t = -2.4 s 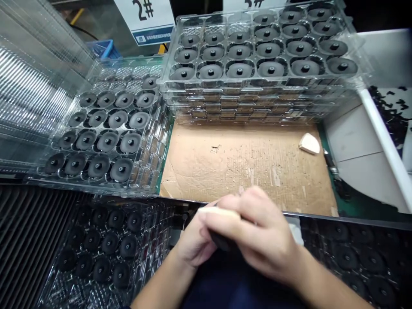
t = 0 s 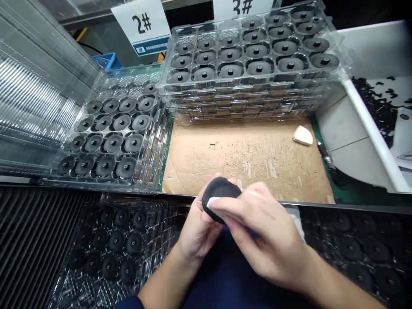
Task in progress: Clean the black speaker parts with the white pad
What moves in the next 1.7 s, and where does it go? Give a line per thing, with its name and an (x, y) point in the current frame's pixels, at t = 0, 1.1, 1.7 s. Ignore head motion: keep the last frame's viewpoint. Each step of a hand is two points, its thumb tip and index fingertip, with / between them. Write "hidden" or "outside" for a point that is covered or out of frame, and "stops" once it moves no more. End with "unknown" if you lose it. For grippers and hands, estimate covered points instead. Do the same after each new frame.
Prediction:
black speaker part: (221, 199) (235, 199) (234, 221)
white triangular pad: (218, 206) (243, 176) (243, 176)
left hand: (227, 208)/(220, 179) (244, 226)/(217, 170) (240, 249)/(229, 176)
right hand: (240, 219)/(223, 210) (260, 192)/(254, 184) (244, 231)/(236, 221)

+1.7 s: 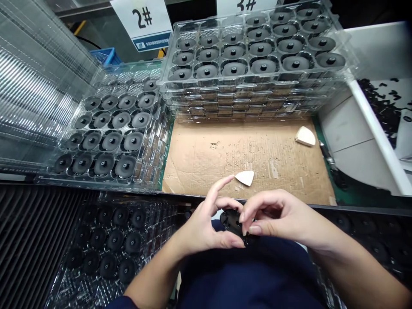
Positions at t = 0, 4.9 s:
black speaker part: (237, 223) (131, 87)
left hand: (244, 253)/(231, 177) (230, 202)/(240, 194)

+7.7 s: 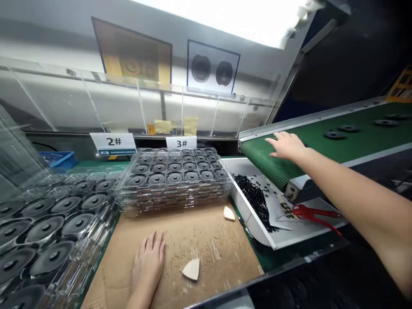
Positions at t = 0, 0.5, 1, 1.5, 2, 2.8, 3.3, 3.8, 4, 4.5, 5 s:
white triangular pad: (191, 270) (191, 270) (191, 270) (191, 270) (191, 270) (182, 276) (137, 306) (173, 289) (207, 287) (209, 270) outside
black speaker part: hidden (274, 104) (298, 11) (217, 235) outside (132, 303) (154, 292) outside outside (182, 304) (179, 308)
left hand: (161, 243)/(161, 232) (160, 245)/(159, 234) (159, 248)/(159, 236) (154, 275)/(154, 253) outside/(173, 306) outside/(135, 285) outside/(162, 282) outside/(187, 285) outside/(187, 284) outside/(183, 281) unknown
right hand: (266, 151)/(266, 143) (267, 110)/(276, 86) unknown

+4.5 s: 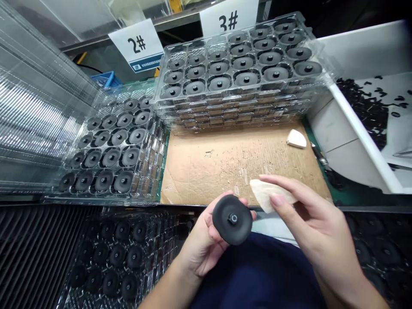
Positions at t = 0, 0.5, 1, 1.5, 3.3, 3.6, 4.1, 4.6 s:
white triangular pad: (267, 195) (211, 222) (222, 196) (265, 207) (197, 233) (244, 197) (237, 209) (224, 211)
black speaker part: (232, 219) (229, 222) (225, 224) (221, 211) (217, 216) (214, 224) (222, 228) hidden
right hand: (263, 201)/(252, 185) (234, 231)/(213, 221) (238, 204)/(218, 205) (259, 211)/(250, 197) (209, 235)/(198, 236) (245, 195)/(236, 187) (253, 218)/(234, 205) (241, 217)/(219, 216)

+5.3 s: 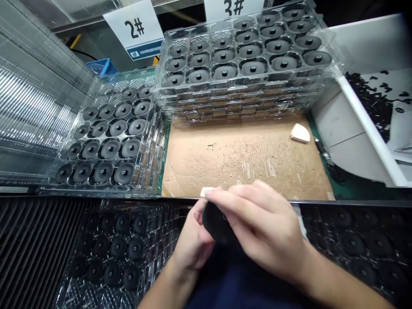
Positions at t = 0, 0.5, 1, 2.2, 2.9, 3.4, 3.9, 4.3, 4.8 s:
white triangular pad: (208, 192) (254, 220) (202, 204) (265, 199) (260, 225) (248, 222) (248, 202) (224, 221) (223, 204)
black speaker part: hidden (204, 201) hidden (229, 209) (210, 203) (207, 217) (215, 217) (215, 204) (235, 213)
right hand: (238, 212)/(215, 201) (247, 211)/(238, 208) (220, 224)/(198, 214) (267, 198)/(258, 190) (256, 215)/(247, 212) (246, 217)/(235, 209) (248, 202)/(240, 193) (221, 213)/(204, 207) (249, 207)/(228, 204)

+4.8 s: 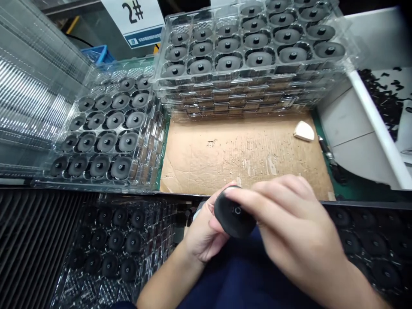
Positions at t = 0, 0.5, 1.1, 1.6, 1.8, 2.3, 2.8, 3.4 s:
white triangular pad: (222, 204) (222, 188) (248, 203) (245, 196) (244, 194) (240, 169) stops
black speaker part: (235, 213) (229, 215) (214, 212) (224, 225) (226, 220) (232, 188) (237, 187) (188, 112)
left hand: (229, 217)/(233, 187) (214, 227)/(229, 193) (201, 225)/(215, 187) (202, 242)/(225, 195) (200, 221)/(232, 193) (243, 213)/(206, 167) (226, 187)/(231, 183) (177, 114)/(187, 112)
right hand: (250, 208)/(228, 204) (237, 191)/(217, 189) (240, 204)/(232, 199) (233, 213)/(224, 208) (238, 192)/(230, 187) (255, 194)/(254, 176) (250, 189)/(235, 189) (229, 125)/(224, 135)

